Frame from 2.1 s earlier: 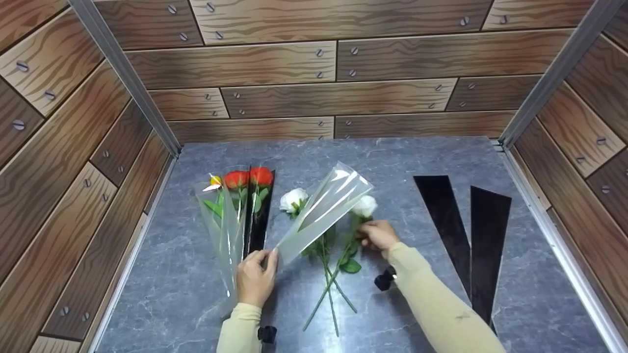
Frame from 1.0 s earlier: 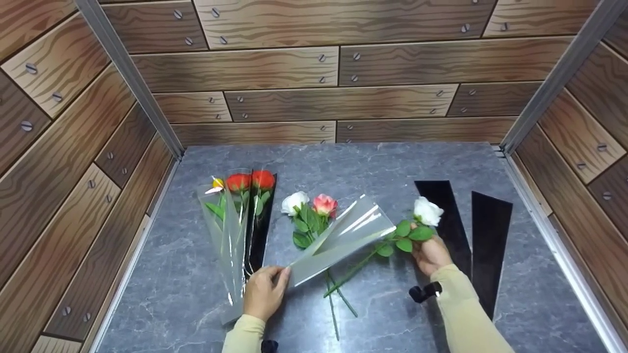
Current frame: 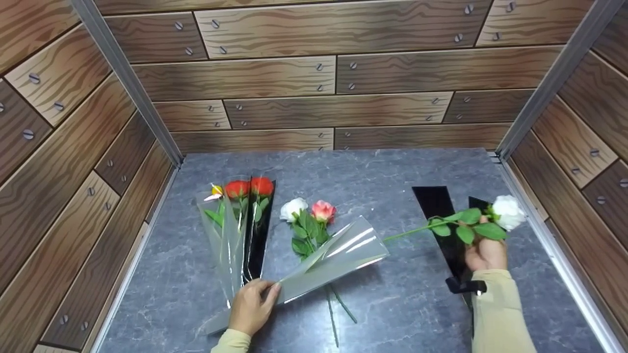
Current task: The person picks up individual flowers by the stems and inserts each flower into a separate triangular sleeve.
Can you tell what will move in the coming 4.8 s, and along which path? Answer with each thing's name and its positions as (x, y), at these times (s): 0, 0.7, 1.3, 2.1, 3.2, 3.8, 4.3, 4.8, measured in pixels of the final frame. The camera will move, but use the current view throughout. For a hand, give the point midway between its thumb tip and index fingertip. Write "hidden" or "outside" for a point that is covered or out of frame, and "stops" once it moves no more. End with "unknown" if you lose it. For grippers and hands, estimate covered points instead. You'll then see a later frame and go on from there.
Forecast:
white rose: (446, 223) (461, 217) (430, 221) (390, 232) (384, 236) (389, 239) (385, 243) (390, 237)
translucent gray triangular sleeve: (322, 266) (321, 265) (330, 262) (345, 257) (362, 255) (368, 259) (368, 266) (371, 254)
left hand: (289, 287) (289, 287) (293, 284) (307, 279) (314, 279) (327, 292) (335, 300) (335, 289)
right hand: (484, 220) (499, 219) (468, 216) (424, 216) (417, 221) (413, 223) (412, 221) (433, 209)

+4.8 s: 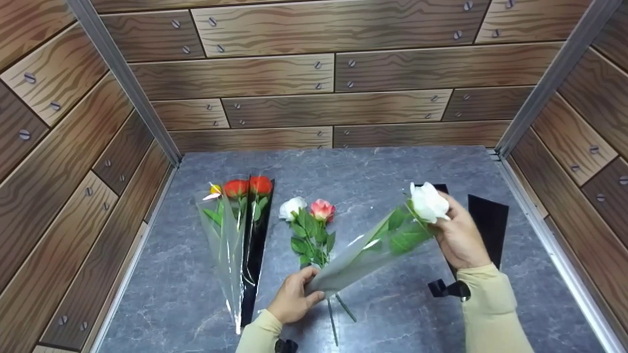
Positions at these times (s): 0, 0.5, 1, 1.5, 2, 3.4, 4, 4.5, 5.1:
white rose: (389, 235) (388, 235) (390, 237) (383, 242) (370, 249) (366, 259) (369, 246) (396, 234) (427, 219)
translucent gray triangular sleeve: (370, 253) (366, 255) (365, 256) (361, 258) (354, 262) (354, 266) (358, 256) (377, 249) (404, 235)
left hand: (334, 288) (333, 286) (333, 285) (335, 283) (339, 279) (350, 276) (358, 267) (355, 280) (345, 288)
right hand: (432, 208) (447, 198) (448, 198) (438, 205) (417, 215) (407, 231) (412, 221) (434, 206) (471, 193)

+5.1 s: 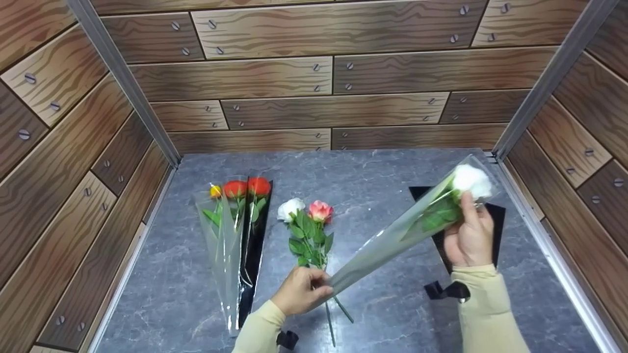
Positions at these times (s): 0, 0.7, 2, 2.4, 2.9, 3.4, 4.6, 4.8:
white rose: (424, 220) (385, 192) (270, 217) (266, 227) (272, 228) stops
translucent gray triangular sleeve: (401, 236) (375, 209) (269, 234) (264, 242) (270, 244) stops
left hand: (342, 289) (345, 285) (280, 274) (275, 275) (276, 270) (277, 271) (268, 275) (266, 276)
right hand: (467, 194) (379, 229) (289, 263) (280, 274) (283, 276) (284, 277) (425, 249) (456, 253)

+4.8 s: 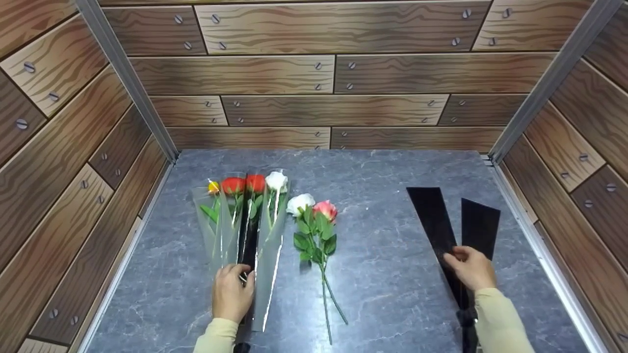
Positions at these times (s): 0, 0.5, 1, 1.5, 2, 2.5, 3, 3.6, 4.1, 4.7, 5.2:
black triangular sleeve: (478, 242) (481, 259) (478, 258) (447, 257) (408, 259) (381, 264) (374, 281) (371, 287) (383, 279) (378, 279) (378, 281)
left hand: (263, 272) (269, 279) (274, 282) (316, 290) (351, 281) (361, 298) (362, 314) (331, 299) (309, 294) (292, 292) (286, 290)
right hand: (452, 253) (472, 278) (477, 272) (441, 258) (400, 252) (378, 252) (379, 254) (401, 254) (426, 252) (444, 249) (443, 250)

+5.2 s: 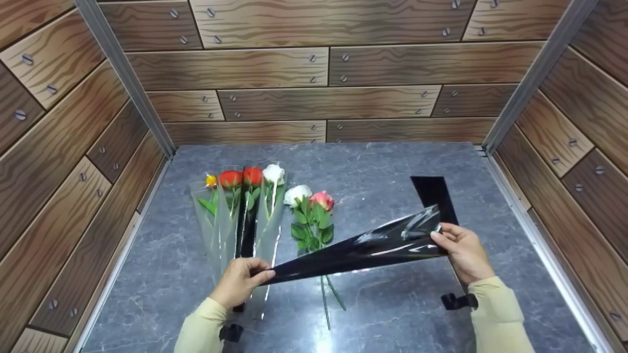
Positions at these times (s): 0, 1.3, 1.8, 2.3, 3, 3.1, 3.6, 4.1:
black triangular sleeve: (371, 250) (375, 250) (377, 252) (378, 256) (375, 256) (375, 254) (328, 213) (300, 188)
left hand: (284, 276) (293, 277) (290, 285) (291, 279) (297, 287) (294, 285) (273, 267) (261, 253)
right hand: (437, 234) (442, 238) (451, 238) (443, 247) (439, 243) (439, 243) (413, 229) (343, 240)

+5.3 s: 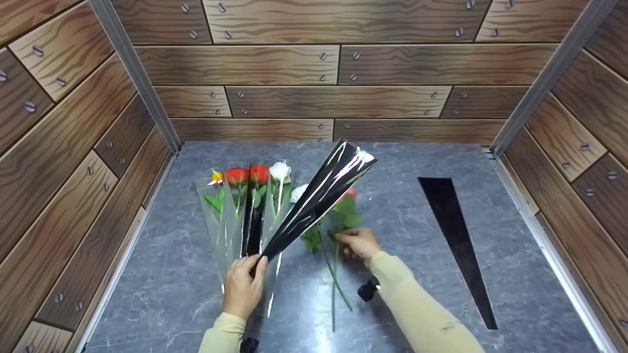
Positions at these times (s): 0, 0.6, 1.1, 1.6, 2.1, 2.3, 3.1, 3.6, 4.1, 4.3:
black triangular sleeve: (316, 199) (339, 222) (355, 241) (349, 239) (339, 241) (339, 242) (349, 241) (368, 243) (375, 244) (377, 243)
pink rose: (339, 240) (393, 238) (430, 227) (466, 214) (485, 213) (489, 213) (451, 213) (425, 220) stops
left hand: (276, 259) (296, 277) (293, 284) (283, 282) (276, 284) (274, 285) (280, 283) (293, 279) (301, 277) (302, 277)
right hand: (346, 239) (401, 238) (438, 228) (470, 220) (491, 219) (494, 220) (467, 220) (441, 216) (434, 223) (430, 227)

